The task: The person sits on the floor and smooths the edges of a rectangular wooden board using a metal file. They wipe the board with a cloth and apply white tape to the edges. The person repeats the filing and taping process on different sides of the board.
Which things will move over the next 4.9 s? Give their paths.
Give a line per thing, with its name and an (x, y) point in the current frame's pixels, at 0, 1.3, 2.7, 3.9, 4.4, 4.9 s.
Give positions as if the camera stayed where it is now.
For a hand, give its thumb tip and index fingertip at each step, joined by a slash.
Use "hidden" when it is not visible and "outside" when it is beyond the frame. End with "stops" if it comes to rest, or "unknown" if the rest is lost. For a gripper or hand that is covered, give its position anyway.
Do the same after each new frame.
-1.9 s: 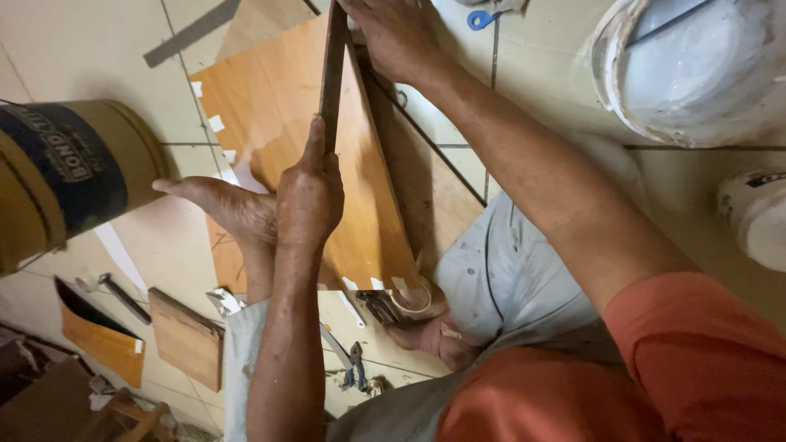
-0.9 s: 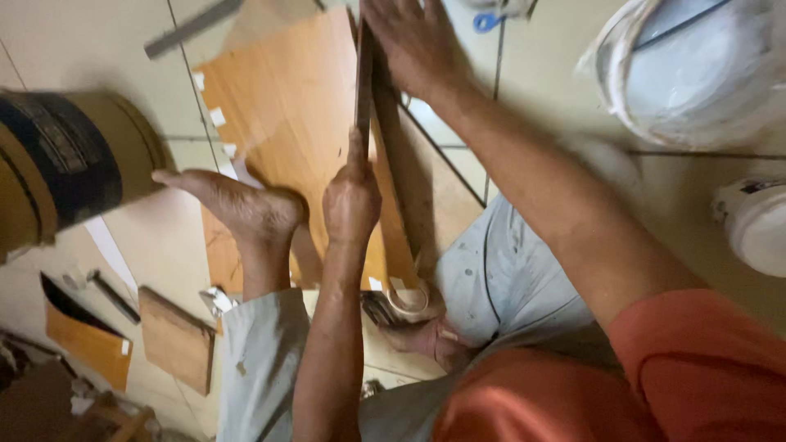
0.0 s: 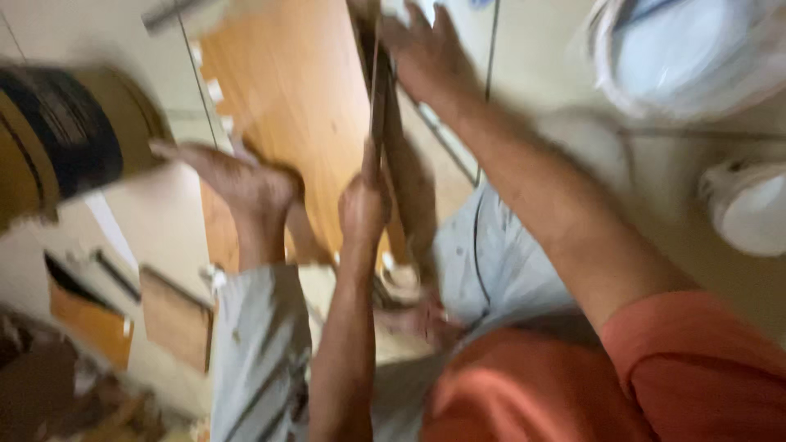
long flat metal file: (377, 101) (392, 184) (412, 217) (471, 142) (461, 131) (461, 131)
left hand: (375, 175)/(363, 135) (392, 245)/(377, 217) (421, 276)/(403, 245) (453, 255)/(441, 230) (443, 294)/(439, 272) (440, 291)/(435, 269)
right hand: (403, 48)/(378, 22) (417, 137)/(392, 110) (439, 172)/(408, 146) (450, 115)/(479, 66) outside outside

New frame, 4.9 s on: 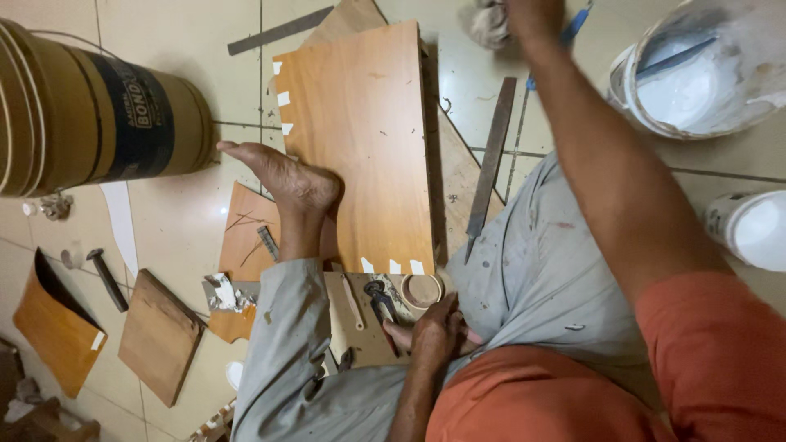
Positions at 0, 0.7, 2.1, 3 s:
crumpled grey cloth: (489, 22) (433, 57) (444, 239) (561, 89)
left hand: (457, 313)/(453, 291) (463, 312)/(460, 291) (466, 314)/(464, 293) (472, 234)/(473, 222)
right hand: (491, 10)/outside (422, 82)/(432, 63) (449, 248)/(446, 239) (559, 65)/(587, 39)

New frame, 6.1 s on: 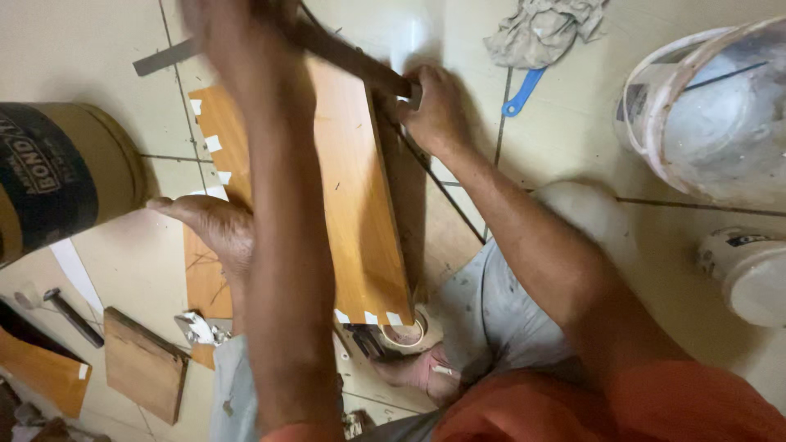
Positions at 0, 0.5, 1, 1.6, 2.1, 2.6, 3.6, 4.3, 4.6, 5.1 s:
long flat metal file: (332, 52) (474, 121) (456, 134) (456, 134) (456, 134) (456, 134) (456, 134) hidden hidden hidden
crumpled grey cloth: (547, 27) (547, 27) (371, 86) outside (540, 33) (513, 89) stops
rectangular orange laminated wooden board: (329, 196) (329, 196) (329, 196) (329, 196) (329, 196) (329, 196) (299, 194) (370, 204) (376, 237) (404, 222)
left hand: outside (471, 203)/(485, 172) (466, 247)/(467, 220) (454, 260)/(460, 230) (470, 294)/(472, 281) (483, 334)/(482, 320) (362, 272)/(355, 260) (334, 281)/(340, 280) (302, 290)/(308, 285) (290, 262)/(302, 245)
right hand: (396, 103)/(408, 80) (508, 0)/outside (365, 51)/(383, 9) outside (508, 37)/outside (470, 232)/(465, 207) (337, 169)/(336, 174) (418, 202)/(426, 180) (425, 241)/(439, 225) (457, 224)/(465, 209)

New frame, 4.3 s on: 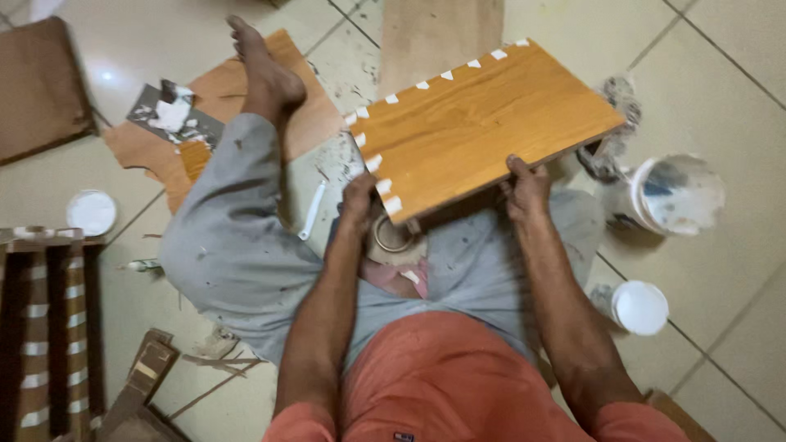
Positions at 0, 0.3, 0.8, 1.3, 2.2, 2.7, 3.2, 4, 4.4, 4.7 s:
rectangular orange laminated wooden board: (481, 129) (472, 146) (500, 148) (535, 159) (541, 169) stops
roll of white masking tape: (393, 233) (393, 233) (393, 233) (393, 233) (395, 235) (402, 231) (422, 250) (411, 244) (410, 223) (410, 217)
left hand: (376, 170)/(381, 174) (363, 150)/(367, 152) (388, 121)/(400, 122) (441, 118)/(450, 121) (399, 253)/(403, 250) (405, 259)/(402, 249) (412, 279)/(415, 270) (426, 262)/(421, 252) (422, 215)/(412, 206) (425, 199)/(423, 194)
right hand: (507, 149)/(515, 145) (489, 176)/(500, 175) (523, 174)/(528, 173) (555, 204)/(553, 205) (455, 236)/(456, 230) (428, 253)/(430, 239) (445, 242)/(439, 227) (435, 237)/(437, 234) (436, 203)/(442, 203) (435, 176)/(440, 179)

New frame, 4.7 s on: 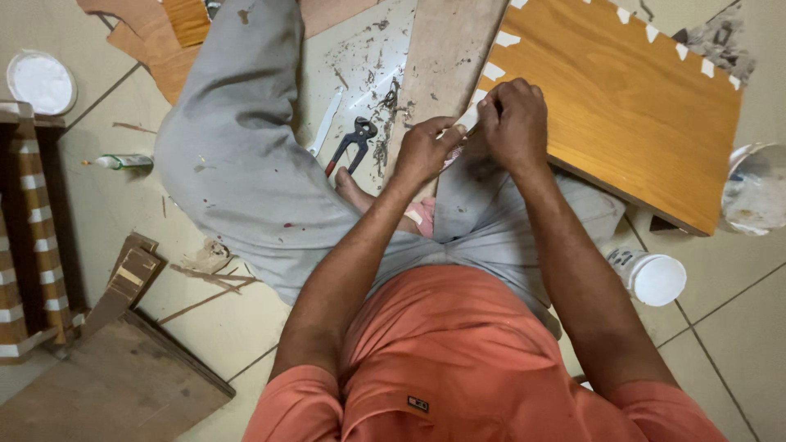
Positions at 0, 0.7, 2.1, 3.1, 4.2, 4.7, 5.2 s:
rectangular orange laminated wooden board: (610, 110) (613, 108) (609, 92) (619, 99) (617, 102) (618, 95) (608, 89)
roll of white masking tape: (447, 147) (447, 156) (458, 123) (452, 158) (490, 160) (497, 140) (512, 140)
left hand: (464, 126)/(460, 120) (462, 138)/(468, 132) (475, 108)/(481, 108) (459, 162)/(455, 135) (495, 148)/(498, 158) (506, 126)/(506, 141) (524, 100)/(531, 112)
right hand: (485, 100)/(491, 104) (482, 124)/(483, 104) (480, 114)/(486, 95) (474, 136)/(497, 98) (516, 120)/(532, 95) (526, 131)/(523, 104) (529, 127)/(533, 97)

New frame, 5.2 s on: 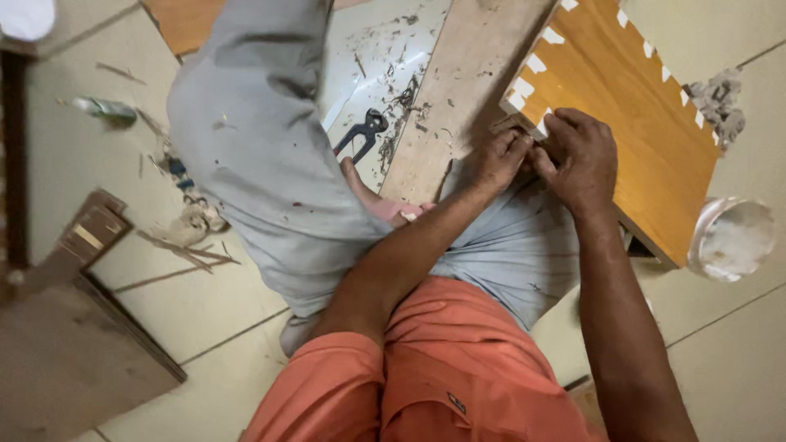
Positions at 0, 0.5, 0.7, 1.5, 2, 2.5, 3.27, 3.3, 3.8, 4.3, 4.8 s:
rectangular orange laminated wooden board: (620, 129) (621, 115) (623, 108) (626, 125) (628, 129) (624, 127) (630, 121) (631, 120) (637, 108) (635, 107) (630, 113)
roll of white masking tape: (520, 161) (540, 164) (542, 169) (527, 180) (526, 169) (526, 170) (519, 170) (519, 170) (523, 163) (508, 157) (517, 150)
left hand: (538, 125)/(541, 137) (550, 121)/(564, 132) (560, 121)/(573, 128) (534, 193)/(550, 162) (543, 163)/(533, 171) (542, 165)/(528, 183) (539, 157)/(539, 169) (541, 156)/(540, 170) (554, 145)/(542, 163) (526, 131)/(527, 144) (545, 120)/(540, 120)
right hand: (540, 151)/(550, 123) (555, 136)/(564, 116) (559, 131)/(563, 111) (541, 185)/(552, 177) (565, 158)/(570, 161) (567, 147)/(576, 141) (554, 164)/(568, 145) (555, 162)/(569, 144) (563, 148)/(572, 134) (560, 136)/(566, 133) (598, 186)/(617, 171)

